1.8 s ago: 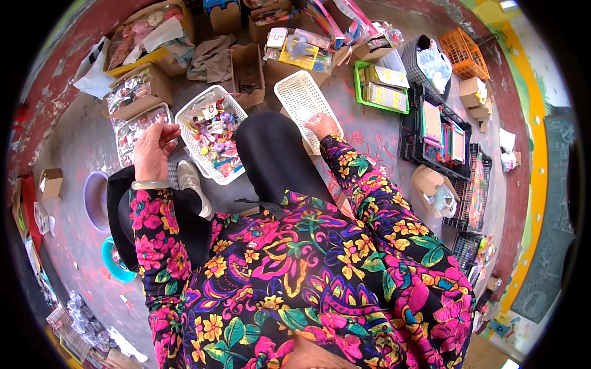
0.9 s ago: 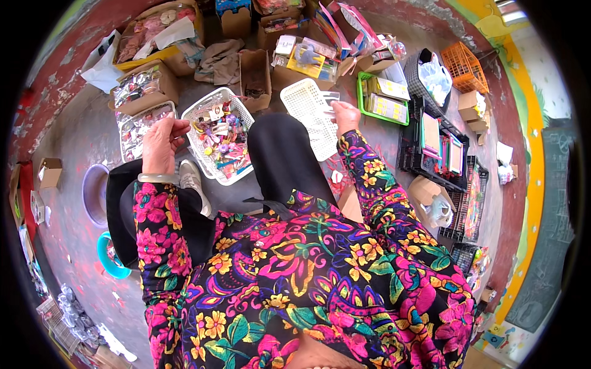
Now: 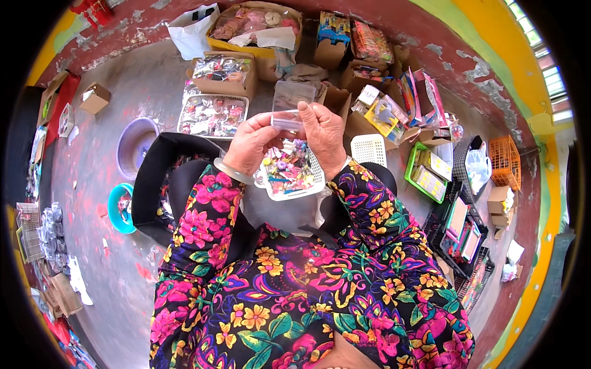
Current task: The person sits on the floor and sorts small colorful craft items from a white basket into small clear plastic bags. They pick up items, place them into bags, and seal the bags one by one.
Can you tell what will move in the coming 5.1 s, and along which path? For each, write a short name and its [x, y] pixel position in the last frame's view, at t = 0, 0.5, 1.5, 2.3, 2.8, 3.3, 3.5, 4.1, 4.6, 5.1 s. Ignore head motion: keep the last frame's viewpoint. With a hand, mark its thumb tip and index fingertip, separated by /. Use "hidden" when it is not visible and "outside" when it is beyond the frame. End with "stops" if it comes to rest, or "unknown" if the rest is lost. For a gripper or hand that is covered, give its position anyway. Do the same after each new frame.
small clear plastic zip bag: [292, 103] [293, 108] [285, 118] [283, 118] [291, 123] [283, 115] [286, 117] [280, 117] [283, 117] [294, 116]
small clear plastic zip bag: hidden hidden hidden hidden hidden hidden hidden hidden [319, 105] [387, 173]
left hand: [278, 123]/[291, 116] [283, 129]/[292, 125] [277, 123]/[282, 122] [270, 121]/[274, 120] [290, 137]/[290, 133] [268, 117]/[266, 115] [280, 121]/[282, 121] [281, 122]/[286, 124] [272, 122]/[278, 125] [274, 124]/[280, 126]
right hand: [302, 105]/[304, 121] [312, 100]/[306, 105] [295, 120]/[289, 119] [302, 116]/[296, 114] [304, 119]/[304, 118] [304, 115]/[302, 109] [297, 122]/[294, 114] [294, 124]/[288, 119] [329, 102]/[324, 99] [391, 170]/[390, 167]

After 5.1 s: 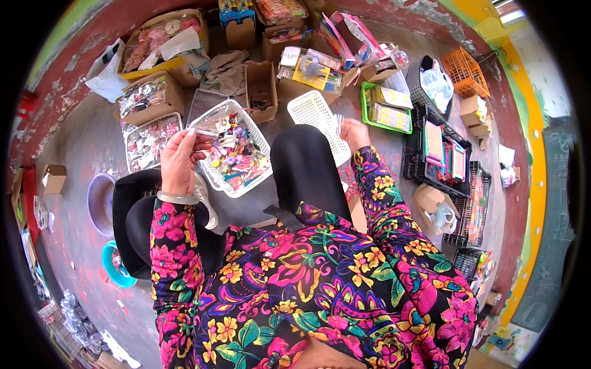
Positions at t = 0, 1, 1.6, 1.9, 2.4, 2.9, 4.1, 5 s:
small clear plastic zip bag: [206, 115] [193, 124] [196, 119] [200, 125] [199, 120] [207, 130] [203, 128] [201, 131]
left hand: [189, 133]/[197, 132] [194, 127]/[200, 127] [199, 131]/[197, 127] [200, 132]/[199, 126] [200, 132]/[204, 126] [207, 133]/[215, 128] [202, 136]/[209, 140] [207, 134]/[199, 129]
right hand: [340, 121]/[339, 118] [207, 127]/[207, 124] [206, 124]/[203, 126] [207, 125]/[205, 126] [207, 130]/[206, 129] [217, 128]/[215, 128] [208, 132]/[211, 125] [215, 139]/[217, 138]

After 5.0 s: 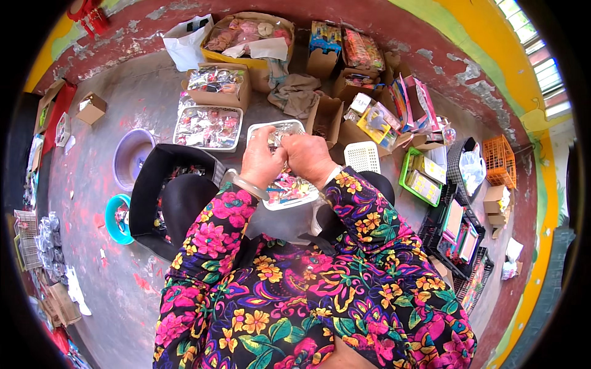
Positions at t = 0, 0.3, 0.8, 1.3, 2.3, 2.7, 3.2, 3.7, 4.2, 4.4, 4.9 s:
small clear plastic zip bag: [278, 138] [282, 137] [276, 140] [279, 144] [285, 140] [293, 134] [296, 136] [294, 142] [293, 146] [293, 144] [288, 140]
left hand: [283, 142]/[276, 136] [284, 152]/[284, 142] [278, 144]/[279, 139] [285, 153]/[282, 153] [285, 149]/[289, 141] [285, 147]/[291, 140] [286, 140]/[290, 129] [289, 149]/[299, 137] [281, 140]/[293, 139] [279, 134]/[292, 138] [276, 132]/[287, 134]
right hand: [287, 151]/[289, 151] [284, 154]/[285, 152] [284, 149]/[283, 148] [287, 151]/[286, 148] [291, 149]/[289, 149] [294, 134]/[291, 135] [296, 141]/[290, 142] [297, 148]/[291, 147] [300, 147]/[290, 144] [299, 144]/[289, 139] [295, 138]/[288, 134]

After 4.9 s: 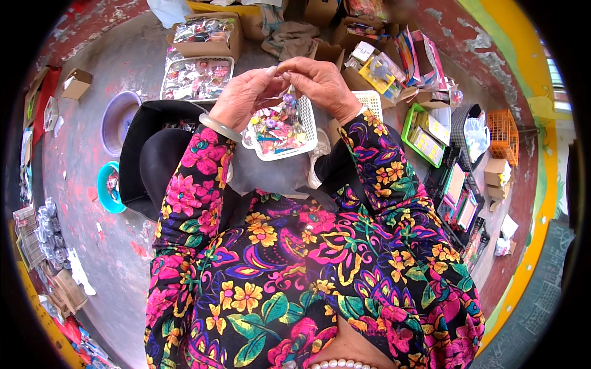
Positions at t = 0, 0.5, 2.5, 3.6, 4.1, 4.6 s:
small clear plastic zip bag: [282, 79] [263, 33] hidden [270, 81] [277, 83] [278, 85]
left hand: [267, 71]/[280, 73] [231, 34]/[251, 36] [244, 70]/[242, 77] [262, 70]/[260, 83] [267, 75]/[264, 84] [270, 77]/[271, 92]
right hand: [289, 77]/[281, 72] [284, 38]/[276, 36] [285, 129]/[291, 130] [292, 75]/[287, 72] [297, 71]/[293, 67] [288, 81]/[281, 78]

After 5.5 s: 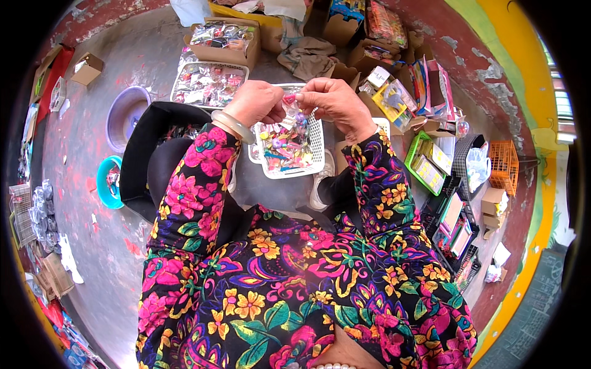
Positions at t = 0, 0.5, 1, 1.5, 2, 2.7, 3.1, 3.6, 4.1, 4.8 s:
small clear plastic zip bag: [291, 104] [289, 104] [298, 111] [305, 83] [303, 90] [292, 76] [300, 71] [299, 85] [297, 92] [294, 96]
pink hair clip: [290, 98] [293, 93] [297, 89] [300, 84] [294, 84] [295, 77] [305, 73] [302, 82] [298, 93] [296, 101]
left hand: [281, 92]/[283, 107] [283, 92]/[284, 107] [294, 100]/[292, 115] [276, 67]/[275, 65] [290, 87]/[296, 81] [284, 81]/[289, 79] [289, 81]/[293, 71] [287, 80]/[296, 75] [287, 81]/[293, 79] [295, 87]/[296, 86]
right hand: [300, 96]/[300, 99] [295, 102]/[296, 97] [300, 109]/[299, 108] [318, 85]/[316, 86] [313, 89]/[315, 89] [319, 70]/[308, 72] [317, 73]/[310, 71] [306, 87]/[302, 84] [306, 85]/[304, 81] [306, 90]/[307, 91]

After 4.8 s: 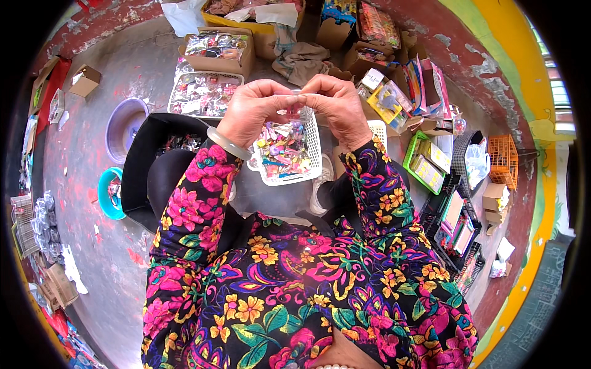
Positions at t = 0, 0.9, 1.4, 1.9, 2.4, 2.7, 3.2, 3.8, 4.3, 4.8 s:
small clear plastic zip bag: [291, 105] [291, 105] [292, 103] [291, 105] [290, 103] [288, 102] [197, 78] hidden hidden hidden
pink hair clip: [293, 110] [292, 107] [294, 101] [295, 105] [292, 103] [290, 105] [193, 81] hidden hidden hidden
left hand: [291, 96]/[292, 94] [283, 91]/[289, 91] [281, 88]/[288, 88] [287, 90]/[288, 93] [278, 86]/[281, 87] [283, 89]/[288, 91] [175, 76]/[189, 69] [154, 200]/[157, 199] [105, 131]/[113, 129] [280, 141]/[275, 139]
right hand: [303, 99]/[303, 99] [305, 91]/[303, 92] [303, 87]/[303, 89] [299, 92]/[298, 93] [302, 83]/[297, 84] [299, 87]/[297, 88] [319, 76]/[309, 77] [310, 87]/[304, 90] [322, 82]/[313, 88] [417, 119]/[407, 118]

